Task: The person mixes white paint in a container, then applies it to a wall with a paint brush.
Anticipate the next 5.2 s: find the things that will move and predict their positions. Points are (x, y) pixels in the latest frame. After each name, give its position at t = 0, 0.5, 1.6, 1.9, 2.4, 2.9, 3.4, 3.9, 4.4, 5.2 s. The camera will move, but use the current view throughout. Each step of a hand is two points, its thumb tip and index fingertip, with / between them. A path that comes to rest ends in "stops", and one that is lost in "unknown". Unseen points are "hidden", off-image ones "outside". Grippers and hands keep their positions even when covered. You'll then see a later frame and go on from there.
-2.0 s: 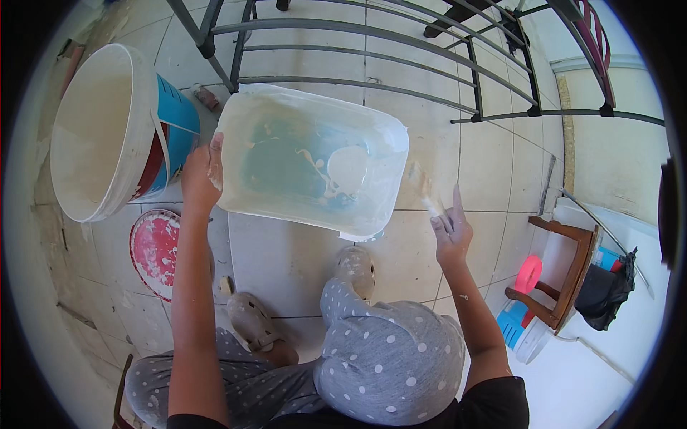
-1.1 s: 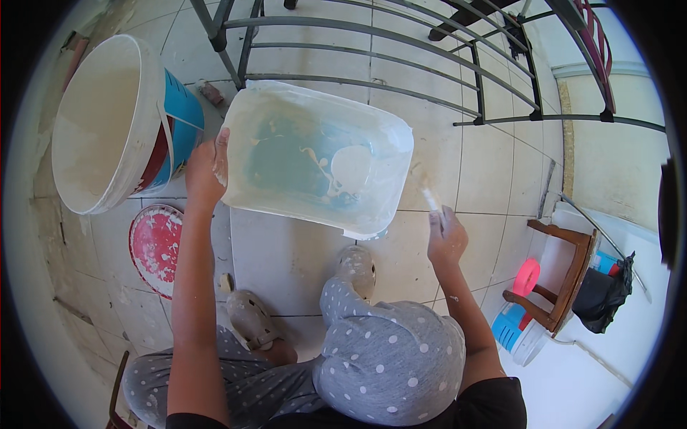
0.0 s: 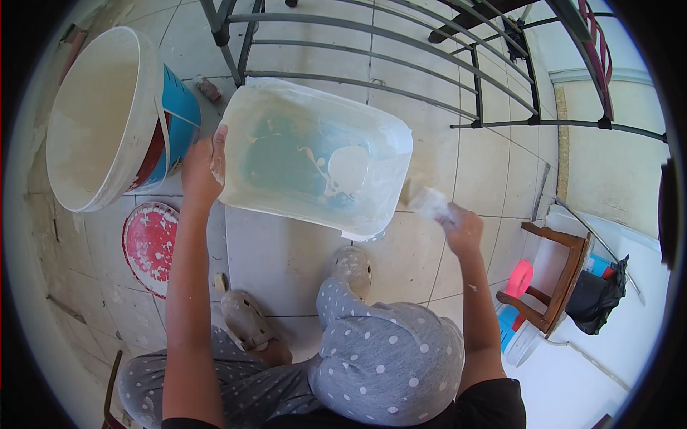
rectangular plastic paint tub: (315, 159) (315, 159) (316, 170) (259, 207) (268, 218) (281, 212) (281, 212) (274, 215) (277, 213) (270, 209)
white paint brush: (432, 204) (414, 187) (450, 200) (455, 186) (320, 201) (321, 189) (334, 193) (339, 190) (353, 196) (377, 204)
left hand: (222, 126)/(221, 153) (221, 125)/(223, 151) (241, 159)/(238, 169) (188, 216)/(199, 204) (217, 243)/(207, 237) (260, 229)/(279, 213) (261, 223)/(281, 209) (248, 220)/(251, 212) (252, 219)/(255, 212) (247, 220)/(247, 212)
right hand: (439, 214)/(447, 212) (430, 204)/(435, 201) (461, 215)/(465, 207) (455, 212)/(474, 222) (353, 218)/(376, 207) (354, 207)/(379, 201) (363, 210)/(390, 209) (371, 210)/(396, 208) (384, 217)/(408, 216) (405, 225)/(426, 228)

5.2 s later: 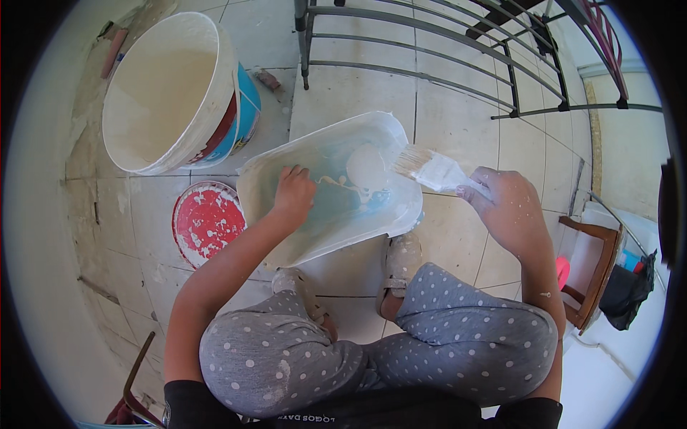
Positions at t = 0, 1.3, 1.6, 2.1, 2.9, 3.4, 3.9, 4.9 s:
white paint brush: (440, 174) (432, 171) (429, 171) (430, 171) (316, 135) (159, 82) (194, 99) (163, 135)
large white paint bucket: (175, 94) (175, 94) (175, 94) (175, 94) (175, 94) (175, 94) (196, 102) (233, 100)
left hand: (306, 200)/(306, 192) (208, 216)/(205, 214) (212, 225)/(204, 223) (213, 249)/(173, 224) (194, 181)/(205, 174) (125, 167)/(131, 149) (168, 183)/(187, 161) (199, 146)/(198, 131)
right hand: (466, 191)/(483, 196) (461, 186)/(476, 187) (457, 185)/(474, 189) (457, 184)/(473, 187) (402, 143)/(386, 116) (169, 69)/(177, 60) (205, 92)/(219, 91) (169, 113)/(194, 113)

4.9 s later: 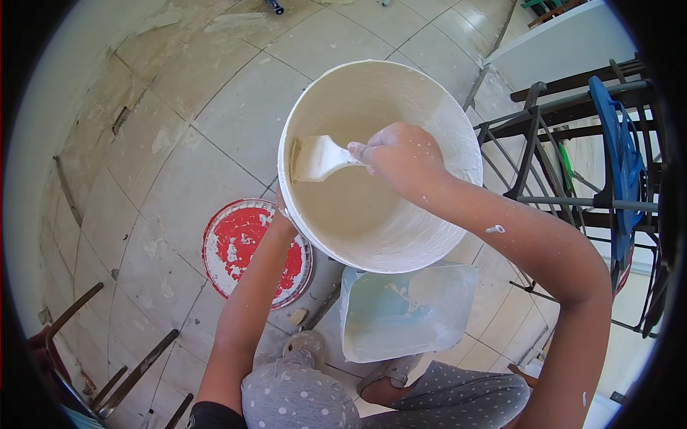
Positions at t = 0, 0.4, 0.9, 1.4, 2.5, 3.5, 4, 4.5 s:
white paint brush: (324, 158) (327, 160) (374, 172) (312, 155) (363, 166) (344, 125) (379, 176) (354, 138)
large white paint bucket: (380, 167) (379, 165) (383, 166) (377, 165) (376, 166) (383, 169) (385, 177) (388, 181)
left hand: (313, 178)/(314, 156) (313, 171)/(307, 147) (284, 106)/(310, 107) (282, 110)/(311, 105) (289, 99)/(314, 100) (324, 136)/(318, 112) (309, 89)/(330, 98) (333, 91)/(350, 96)
right hand: (357, 148)/(379, 173) (364, 157)/(403, 180) (389, 177)/(406, 182) (334, 166)/(340, 170) (384, 171)/(395, 178) (369, 137)/(365, 154) (392, 184)/(394, 196) (371, 148)/(370, 158)

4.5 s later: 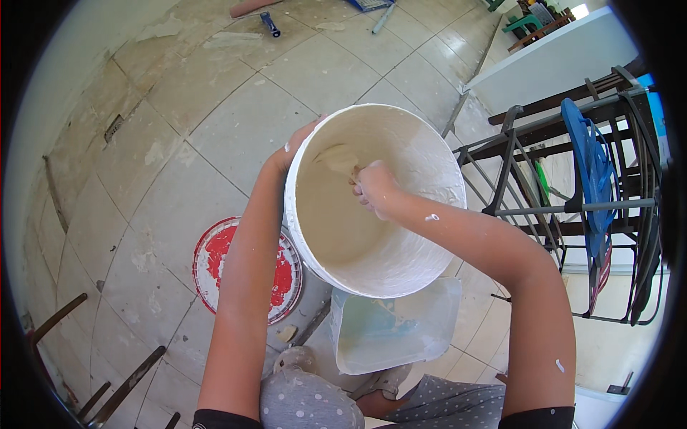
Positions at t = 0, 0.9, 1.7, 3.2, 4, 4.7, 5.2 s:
rectangular plastic paint tub: (395, 324) (395, 324) (395, 324) (428, 301) (432, 301) (436, 300) (440, 300)
white paint brush: (342, 161) (388, 146) (445, 317) (468, 332) (470, 325) (471, 327) (475, 335)
left hand: (326, 117)/(340, 122) (309, 159)/(321, 151) (323, 294)/(328, 288) (390, 266)/(380, 262) (401, 269)/(393, 264) (400, 267)/(394, 257) (404, 268)/(400, 260)
right hand: (358, 170)/(357, 180) (412, 172)/(404, 191) (458, 333)/(461, 332) (480, 330)/(486, 336) (485, 329)/(489, 329) (486, 331)/(490, 331) (492, 342)/(495, 340)

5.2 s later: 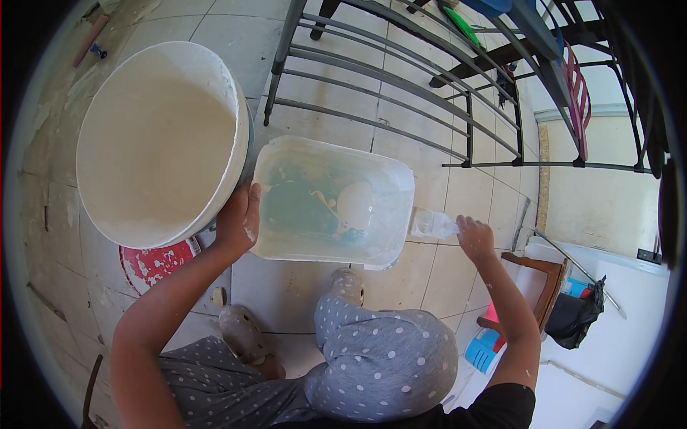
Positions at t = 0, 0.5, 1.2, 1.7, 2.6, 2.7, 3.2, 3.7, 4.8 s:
white paint brush: (434, 224) (424, 217) (440, 220) (427, 205) (433, 215) (421, 224) (434, 234) (424, 234) (417, 238)
right hand: (461, 227)/(463, 224) (426, 234)/(439, 238) (446, 232)/(451, 237) (434, 224)/(440, 217) (442, 229)/(452, 226) (436, 232)/(444, 227) (439, 245)/(447, 243) (432, 245)/(440, 236) (433, 246)/(434, 237)

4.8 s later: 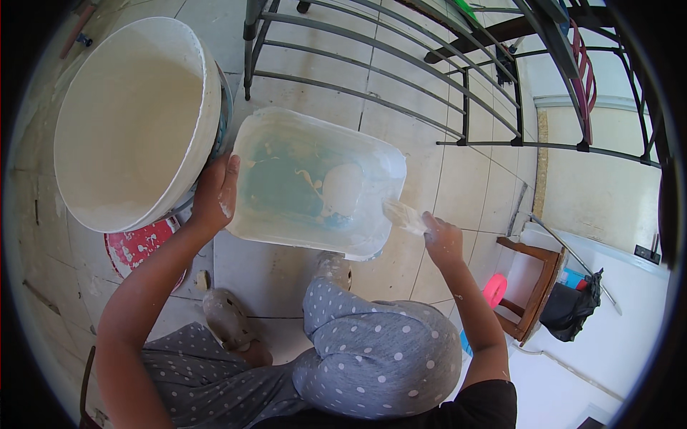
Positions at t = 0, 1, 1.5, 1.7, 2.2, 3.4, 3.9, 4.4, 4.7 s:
white paint brush: (408, 218) (413, 221) (433, 225) (422, 227) (429, 223) (417, 229) (405, 227) (418, 239) (397, 228)
right hand: (426, 227)/(426, 218) (417, 229)/(422, 225) (436, 233)/(442, 236) (427, 233)/(435, 234) (424, 232)/(429, 231) (421, 238)/(434, 243) (402, 239)/(410, 244) (415, 250)/(419, 255) (409, 231)/(413, 235)

